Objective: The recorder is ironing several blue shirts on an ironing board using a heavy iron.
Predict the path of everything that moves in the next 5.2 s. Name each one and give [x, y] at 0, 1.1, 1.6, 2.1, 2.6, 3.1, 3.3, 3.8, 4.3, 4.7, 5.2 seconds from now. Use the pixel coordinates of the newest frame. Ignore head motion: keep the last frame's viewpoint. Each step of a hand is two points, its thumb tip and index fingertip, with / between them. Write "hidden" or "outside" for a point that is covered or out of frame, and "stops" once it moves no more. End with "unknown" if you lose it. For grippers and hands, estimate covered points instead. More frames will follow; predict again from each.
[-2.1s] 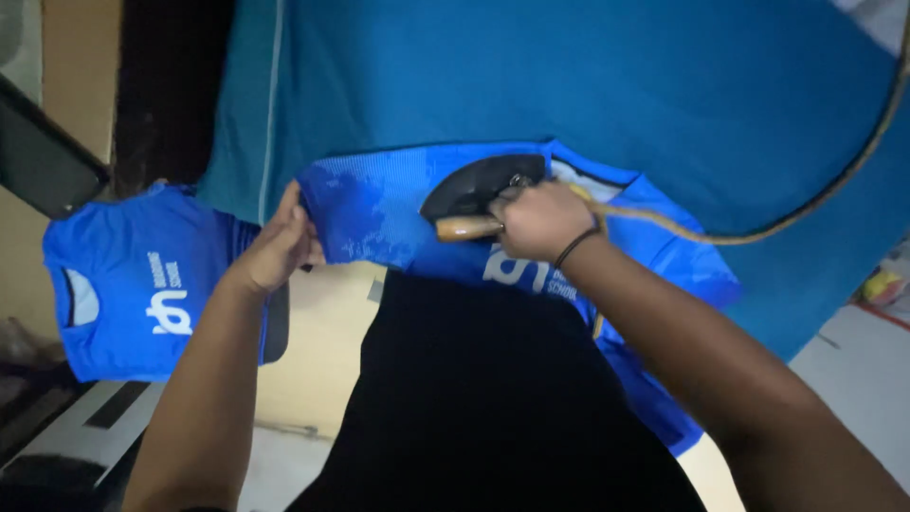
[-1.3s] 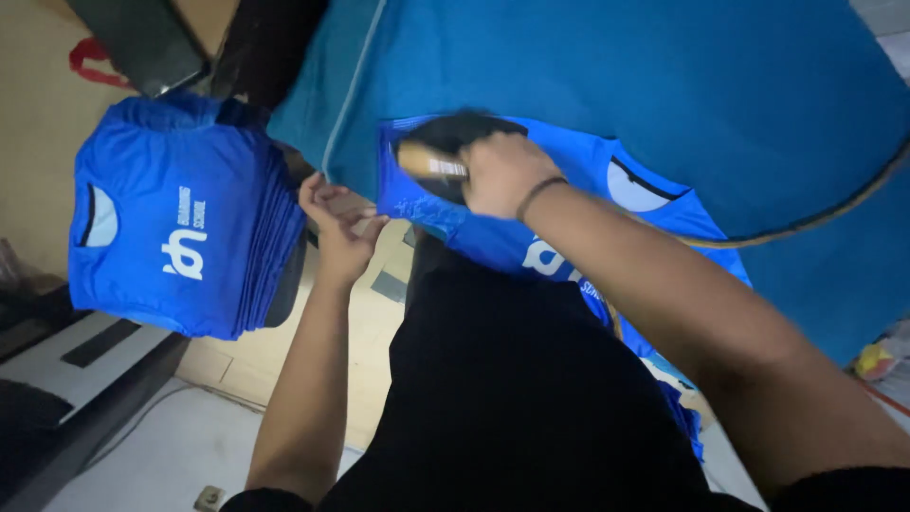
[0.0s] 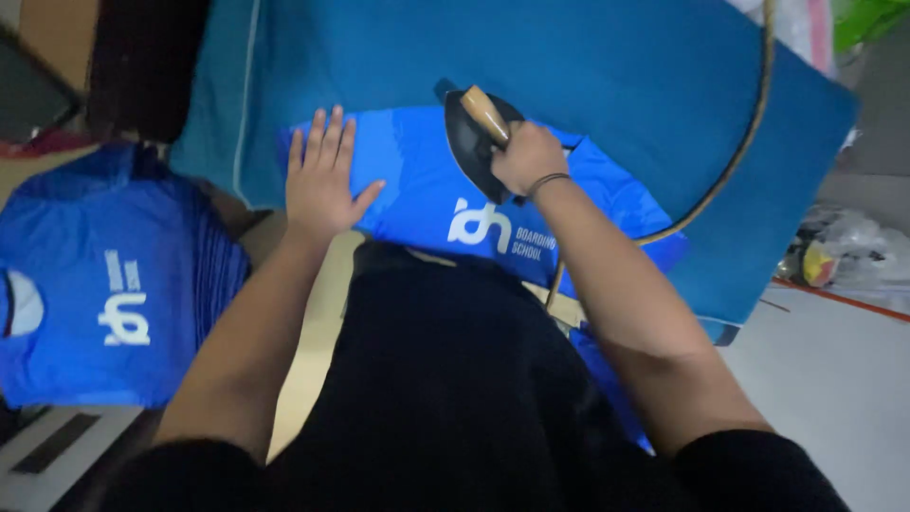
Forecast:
black steam iron with wooden handle: [483, 139] [556, 165] [737, 275] [784, 275] [784, 275] [784, 275] [784, 275] [784, 275] [784, 275] [752, 275] [619, 183]
blue printed T-shirt: [476, 210] [476, 210] [485, 188] [509, 166] [582, 22] [591, 36] [591, 36] [566, 74] [561, 81] [517, 135] [517, 135]
left hand: [381, 182]/[344, 119] [376, 168]/[337, 99] [373, 149]/[338, 87] [354, 13]/[336, 4] outside outside [427, 76]/[383, 88] [383, 194]/[366, 179] [392, 201]/[371, 163] [545, 266]/[559, 237] [587, 346]/[629, 307]
right hand: [495, 156]/[507, 151] [577, 182]/[577, 176] [747, 286]/[766, 284] [729, 186]/[735, 177] unknown

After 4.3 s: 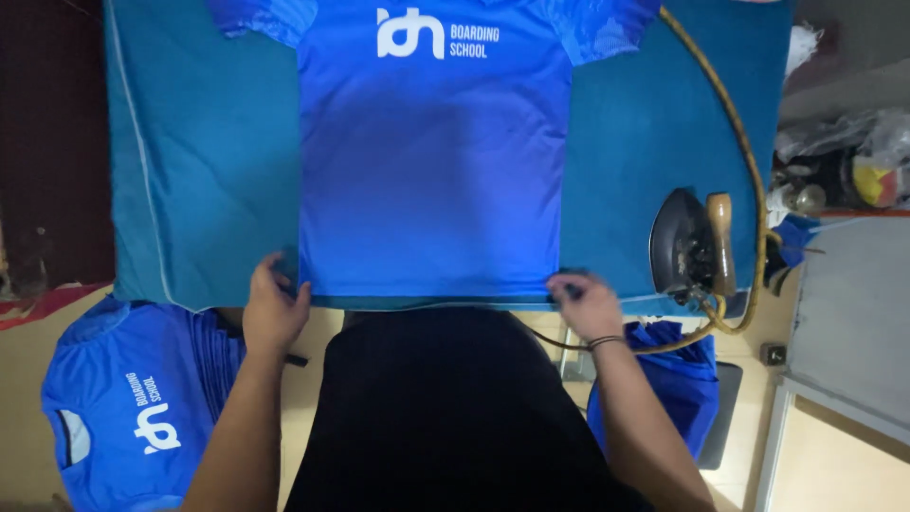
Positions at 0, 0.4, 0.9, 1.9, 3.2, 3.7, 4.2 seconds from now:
black steam iron with wooden handle: [688, 246] [688, 239] [514, 200] [518, 199] [342, 118] [312, 126] [476, 284]
blue printed T-shirt: [432, 128] [416, 184] stops
left hand: [309, 283]/[279, 256] [458, 301]/[461, 270] [547, 359]/[574, 309] [510, 342]/[520, 296] [318, 345]/[290, 324] [313, 339]/[287, 315] [309, 307]/[264, 277]
right hand: [567, 278]/[575, 274] [707, 237]/[735, 245] [540, 207]/[556, 181] [546, 215]/[535, 208] [351, 116]/[371, 104] [321, 119]/[347, 106] [490, 299]/[488, 293]

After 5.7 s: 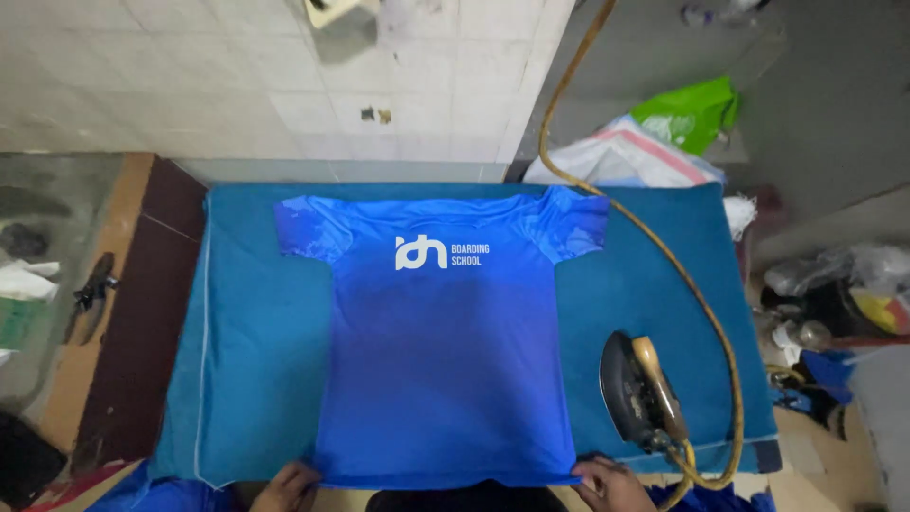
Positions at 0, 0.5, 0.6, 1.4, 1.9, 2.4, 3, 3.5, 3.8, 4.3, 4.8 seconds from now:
black steam iron with wooden handle: [637, 391] [637, 391] [637, 391] [637, 391] [637, 391] [600, 387] [483, 398] [493, 380] [427, 392] [356, 378] [561, 373]
blue printed T-shirt: [444, 327] [438, 306] [438, 300] [440, 306] [433, 330] stops
left hand: [316, 489]/[318, 477] [318, 339]/[308, 329] [324, 336]/[296, 315] [357, 369]/[349, 347] [365, 375]/[349, 341] unknown
right hand: [577, 488]/[576, 475] [561, 346]/[560, 343] [555, 338]/[560, 326] [525, 362]/[535, 345] [521, 380]/[546, 337] [596, 399]/[608, 380] [500, 414]/[500, 407] [509, 396]/[513, 391] [440, 414]/[444, 407] [363, 393]/[365, 394] [568, 378]/[574, 358]

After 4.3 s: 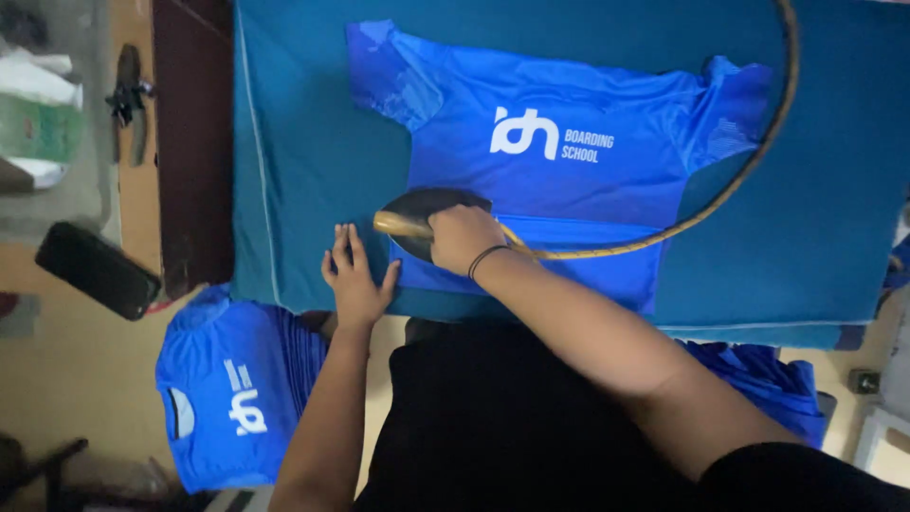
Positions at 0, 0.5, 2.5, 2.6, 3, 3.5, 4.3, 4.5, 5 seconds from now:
black steam iron with wooden handle: [434, 225] [682, 240] [767, 243] [767, 243] [767, 243] [767, 243] [767, 243] [767, 243] [823, 221]
blue printed T-shirt: [543, 178] [543, 178] outside [734, 232] [554, 181] [540, 216] [542, 232] [545, 237] [523, 229]
left hand: [398, 266]/[354, 230] [518, 223]/[521, 198] unknown
right hand: [442, 243]/[442, 242] [693, 250]/[706, 224] unknown

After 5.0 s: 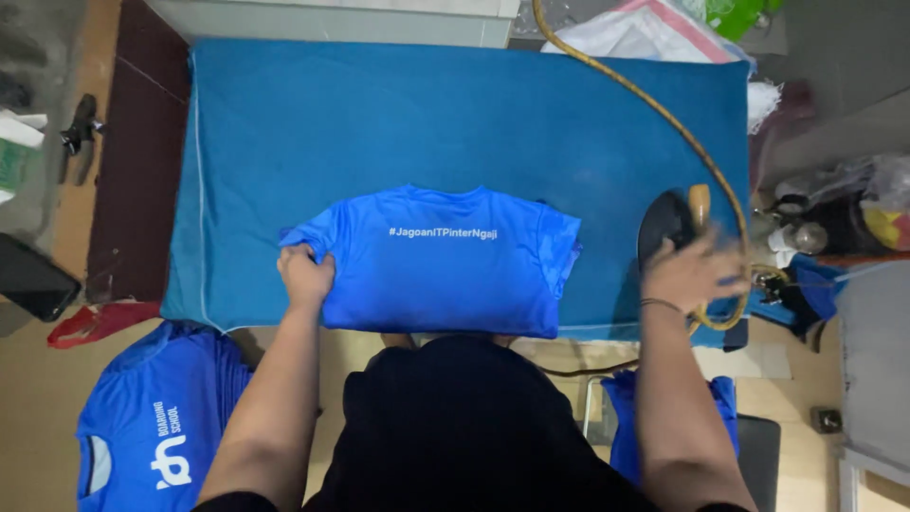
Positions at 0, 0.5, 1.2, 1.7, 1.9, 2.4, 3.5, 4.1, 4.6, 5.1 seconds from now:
black steam iron with wooden handle: [673, 239] [674, 262] [674, 262] [674, 262] [674, 262] [686, 278] [699, 254] [699, 254] [699, 254] [601, 304]
blue printed T-shirt: [441, 263] [426, 267] [443, 291] [453, 292] [450, 302] [450, 302] [434, 305] [438, 302] [421, 298] [421, 298]
left hand: [329, 254]/[313, 254] [263, 230]/[237, 221] [316, 280]/[301, 257] [474, 293]/[482, 271] [532, 296]/[544, 265] [520, 296]/[530, 262] stops
right hand: [661, 241]/[706, 229] [573, 255]/[590, 263] [597, 291]/[610, 274] [587, 315]/[611, 293] [584, 328]/[621, 295] [658, 306]/[700, 284] [606, 310]/[621, 301] [600, 329]/[625, 302] [609, 298]/[675, 268] [619, 318]/[620, 286]

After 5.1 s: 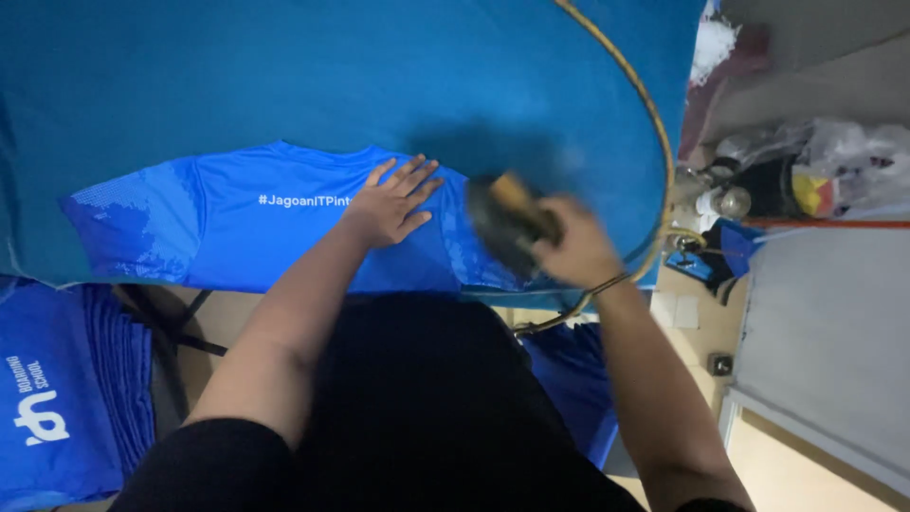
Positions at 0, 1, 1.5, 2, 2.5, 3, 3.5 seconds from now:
black steam iron with wooden handle: [512, 225] [400, 263] [333, 228] [214, 208] [165, 237] [140, 262] [455, 242]
blue printed T-shirt: [313, 223] [319, 265] [302, 274] [299, 270] [299, 270] [370, 239] [396, 240]
left hand: [426, 217]/[439, 180] [274, 188]/[259, 173] [259, 191]/[248, 185] [162, 222]/[127, 201] [113, 275]/[77, 298] [190, 312]/[149, 312] [285, 252]/[243, 204]
right hand: [535, 243]/[538, 207] [440, 285]/[435, 267] [379, 265]/[380, 250] [264, 238]/[272, 228] [238, 247]/[239, 241] [202, 273]/[208, 266] [484, 259]/[486, 230]

